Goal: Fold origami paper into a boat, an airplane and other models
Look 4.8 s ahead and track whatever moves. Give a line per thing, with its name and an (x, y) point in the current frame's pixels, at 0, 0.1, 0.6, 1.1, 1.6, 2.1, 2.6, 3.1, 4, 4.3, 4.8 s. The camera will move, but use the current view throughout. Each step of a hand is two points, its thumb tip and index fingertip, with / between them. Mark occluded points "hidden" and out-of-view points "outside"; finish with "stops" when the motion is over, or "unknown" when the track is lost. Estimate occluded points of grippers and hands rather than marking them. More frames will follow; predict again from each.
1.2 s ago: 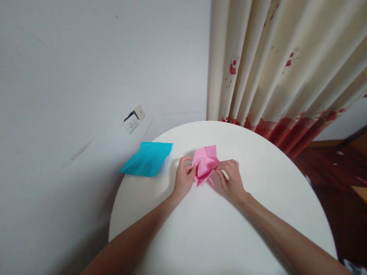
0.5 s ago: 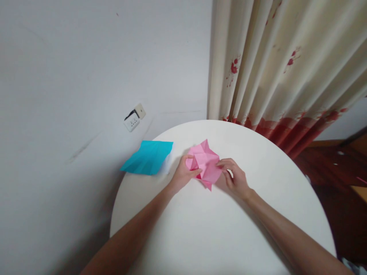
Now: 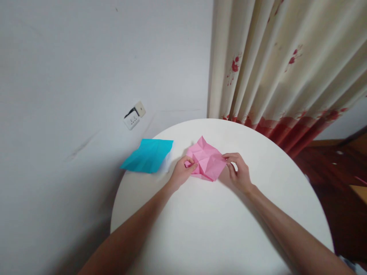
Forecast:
pink origami paper: (205, 160) (207, 161) (213, 156) (216, 162) (218, 156) (144, 145) (141, 155) (154, 154) (157, 152) (157, 159) (159, 157)
left hand: (197, 163)/(194, 164) (196, 162)/(194, 164) (188, 156)/(186, 158) (187, 158)/(190, 154) (189, 153)/(184, 164) (128, 152)/(128, 162) (129, 163)/(126, 160) (131, 160)/(129, 165) (158, 159)/(161, 149) (153, 154)/(152, 146) (164, 155)/(165, 147)
right hand: (228, 163)/(225, 163) (229, 161)/(227, 162) (246, 149)/(244, 150) (247, 148)/(247, 150) (247, 147)/(247, 145) (225, 159)/(223, 158) (222, 162)/(220, 164) (222, 164)/(219, 164) (155, 157)/(155, 147) (161, 152)/(166, 143) (167, 149)/(172, 140)

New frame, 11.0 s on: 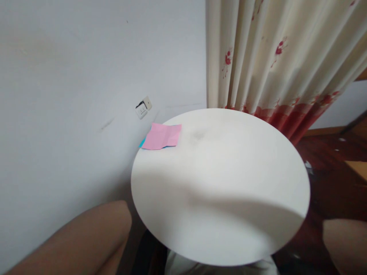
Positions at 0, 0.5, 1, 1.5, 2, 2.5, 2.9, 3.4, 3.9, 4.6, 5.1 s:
pink origami paper: (162, 136) (162, 136) (162, 134) (190, 139) (206, 147) (208, 146) (208, 148) stops

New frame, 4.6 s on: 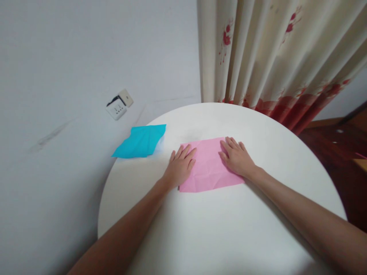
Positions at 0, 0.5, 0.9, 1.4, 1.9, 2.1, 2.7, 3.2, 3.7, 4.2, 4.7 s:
pink origami paper: (208, 165) (206, 163) (206, 163) (204, 151) (206, 149) (206, 147) (210, 166) (207, 168) (202, 169) (205, 164) (206, 165)
left hand: (194, 161)/(196, 150) (183, 151)/(177, 139) (187, 159)/(181, 144) (184, 150)/(182, 149) (185, 149)/(184, 149) (184, 149)/(184, 148) (198, 162)/(200, 151) (205, 169)/(207, 155) (191, 158)/(189, 146) (195, 158)/(203, 150) (206, 168)/(208, 155)
right hand: (221, 153)/(221, 142) (228, 143)/(228, 139) (225, 148)/(225, 141) (224, 146)/(227, 141) (226, 141)/(228, 142) (229, 142)/(228, 141) (221, 151)/(219, 149) (210, 166)/(202, 151) (206, 166)/(206, 150) (208, 161)/(211, 147) (208, 161)/(208, 148)

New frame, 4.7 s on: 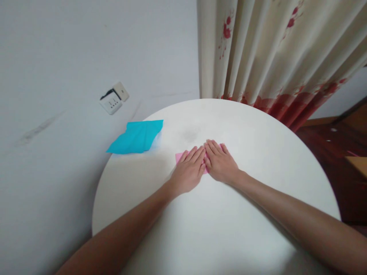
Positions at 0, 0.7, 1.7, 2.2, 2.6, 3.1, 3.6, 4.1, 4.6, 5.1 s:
pink origami paper: (204, 161) (208, 159) (200, 171) (198, 167) (198, 161) (199, 160) (196, 159) (194, 160) (197, 156) (195, 154)
left hand: (204, 164)/(206, 151) (200, 163)/(197, 147) (196, 162)/(196, 155) (194, 154)/(193, 161) (192, 150)/(193, 145) (192, 150)/(194, 145) (189, 148)/(190, 144) (188, 148)/(189, 147) (186, 146)/(192, 142) (185, 143)/(189, 140)
right hand: (206, 157)/(206, 144) (230, 137)/(224, 129) (207, 165)/(202, 150) (211, 148)/(211, 138) (215, 143)/(215, 133) (218, 141)/(217, 131) (213, 146)/(212, 141) (215, 145)/(211, 147) (216, 143)/(215, 131) (218, 141)/(214, 135)

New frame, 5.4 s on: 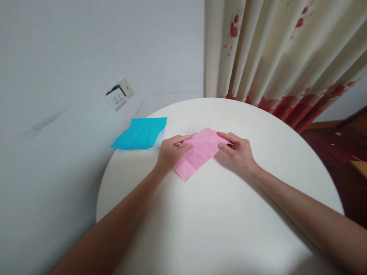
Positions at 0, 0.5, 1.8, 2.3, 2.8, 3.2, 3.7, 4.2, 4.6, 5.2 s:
pink origami paper: (198, 152) (197, 158) (194, 162) (205, 165) (202, 159) (204, 145) (211, 139) (211, 149) (211, 154) (208, 156)
left hand: (193, 145)/(193, 138) (193, 145)/(193, 147) (196, 147)/(197, 147) (204, 160)/(203, 136) (193, 150)/(198, 153) (188, 144)/(192, 143) (188, 143)/(191, 137) (185, 138)/(184, 142) (190, 144)/(188, 138) (188, 143)/(188, 137)
right hand: (218, 144)/(216, 134) (218, 144)/(220, 145) (217, 146)/(217, 136) (220, 147)/(219, 136) (224, 141)/(223, 133) (220, 140)/(224, 134) (227, 134)/(227, 135) (240, 133)/(231, 140) (228, 138)/(223, 139) (226, 155)/(217, 138)

